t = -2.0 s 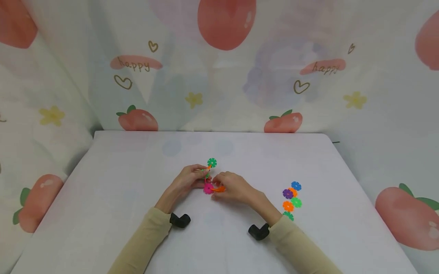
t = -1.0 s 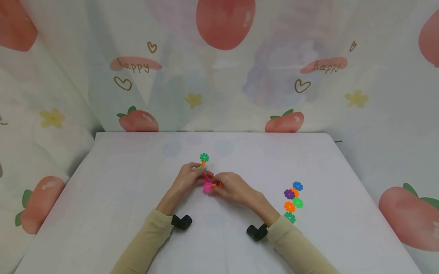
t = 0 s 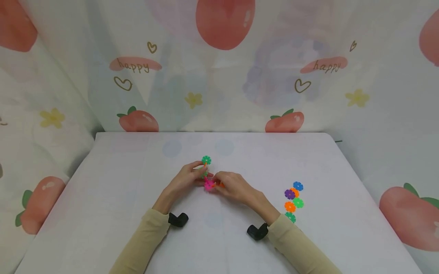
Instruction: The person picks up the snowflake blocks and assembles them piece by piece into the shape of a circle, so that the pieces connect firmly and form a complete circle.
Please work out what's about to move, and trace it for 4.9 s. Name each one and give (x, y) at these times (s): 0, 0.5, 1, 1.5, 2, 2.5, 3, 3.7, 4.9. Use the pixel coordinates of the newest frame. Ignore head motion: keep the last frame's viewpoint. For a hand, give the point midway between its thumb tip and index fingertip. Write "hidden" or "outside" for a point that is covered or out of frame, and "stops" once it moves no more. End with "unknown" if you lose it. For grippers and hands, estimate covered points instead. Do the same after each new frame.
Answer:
purple snowflake block: (289, 194) (289, 194) (289, 194) (289, 194) (289, 195) (275, 188) (249, 174) (220, 163) (210, 162)
right hand: (222, 185) (226, 185) (257, 184) (290, 189) (294, 195) (283, 186) (257, 173) (230, 162) (219, 163)

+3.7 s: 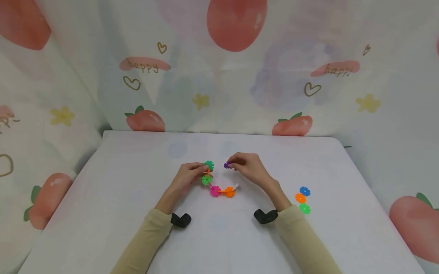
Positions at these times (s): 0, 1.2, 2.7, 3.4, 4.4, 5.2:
purple snowflake block: (227, 165) (217, 163) (210, 164) stops
orange snowflake block: (297, 212) (297, 212) (297, 212) (297, 211) (288, 203) (246, 170)
right hand: (237, 165) (225, 165) (299, 204) (304, 210) (296, 203) (254, 170)

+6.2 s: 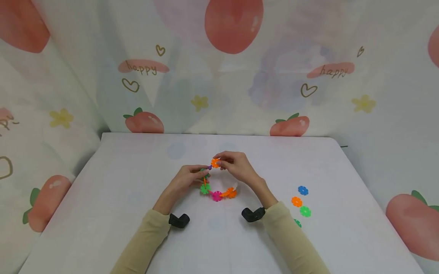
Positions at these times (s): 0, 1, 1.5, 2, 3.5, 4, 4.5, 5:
purple snowflake block: (209, 167) (210, 168) (210, 170) (208, 169) (204, 173) stops
orange snowflake block: (215, 163) (215, 165) (214, 166) (211, 163) (208, 167) stops
orange snowflake block: (296, 202) (296, 202) (296, 202) (296, 202) (298, 202) (281, 192) (252, 176) (230, 168)
right hand: (224, 161) (223, 163) (222, 164) (233, 162) (305, 203) (289, 192) (261, 175) (240, 168)

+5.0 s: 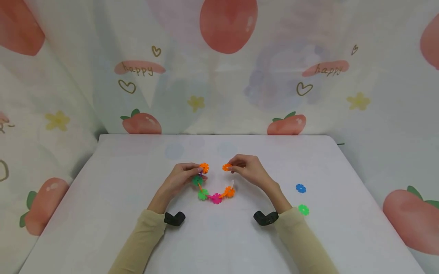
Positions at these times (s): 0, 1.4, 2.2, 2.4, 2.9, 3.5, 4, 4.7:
orange snowflake block: (226, 167) (212, 167) (204, 164) stops
blue snowflake block: (300, 188) (300, 188) (300, 188) (300, 188) (300, 188) (300, 187) (284, 182) (254, 173)
right hand: (237, 167) (220, 168) (256, 175) (274, 178) (301, 183) (308, 188) (292, 181) (263, 172)

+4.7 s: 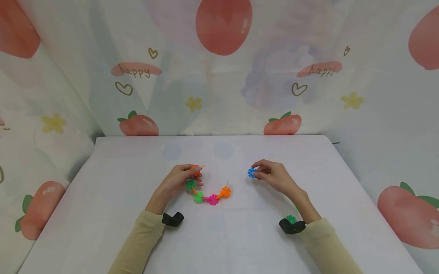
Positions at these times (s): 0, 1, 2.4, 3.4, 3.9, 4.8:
blue snowflake block: (252, 173) (215, 165) (206, 166) stops
right hand: (260, 172) (224, 164) (217, 165) (266, 183) (283, 197) (296, 219)

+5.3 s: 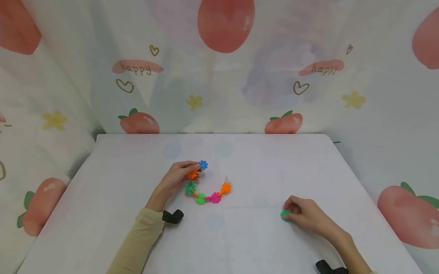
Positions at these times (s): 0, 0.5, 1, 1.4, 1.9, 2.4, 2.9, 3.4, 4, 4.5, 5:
multicolored snowflake block chain: (200, 198) (200, 199) (200, 198) (200, 198) (200, 198) (201, 201) (208, 195) stops
purple snowflake block: (191, 181) (191, 181) (192, 181) hidden hidden hidden (196, 184) (194, 187) stops
orange snowflake block: (193, 174) (192, 174) (194, 174) (194, 175) (194, 175) (195, 177) (194, 177) (192, 179) (191, 181) stops
dark green snowflake block: (285, 214) (253, 185) (227, 166) (216, 166) (211, 165) (210, 165) (206, 162) (205, 165) stops
light green snowflake block: (300, 207) (300, 207) (300, 207) (300, 207) (300, 207) (300, 207) (300, 207) (300, 207) (300, 207) (301, 206) (283, 197)
right hand: (290, 212) (262, 185) (237, 166) (227, 166) (222, 167) (219, 165) (230, 163) (258, 176) (293, 191) (308, 206) (290, 197)

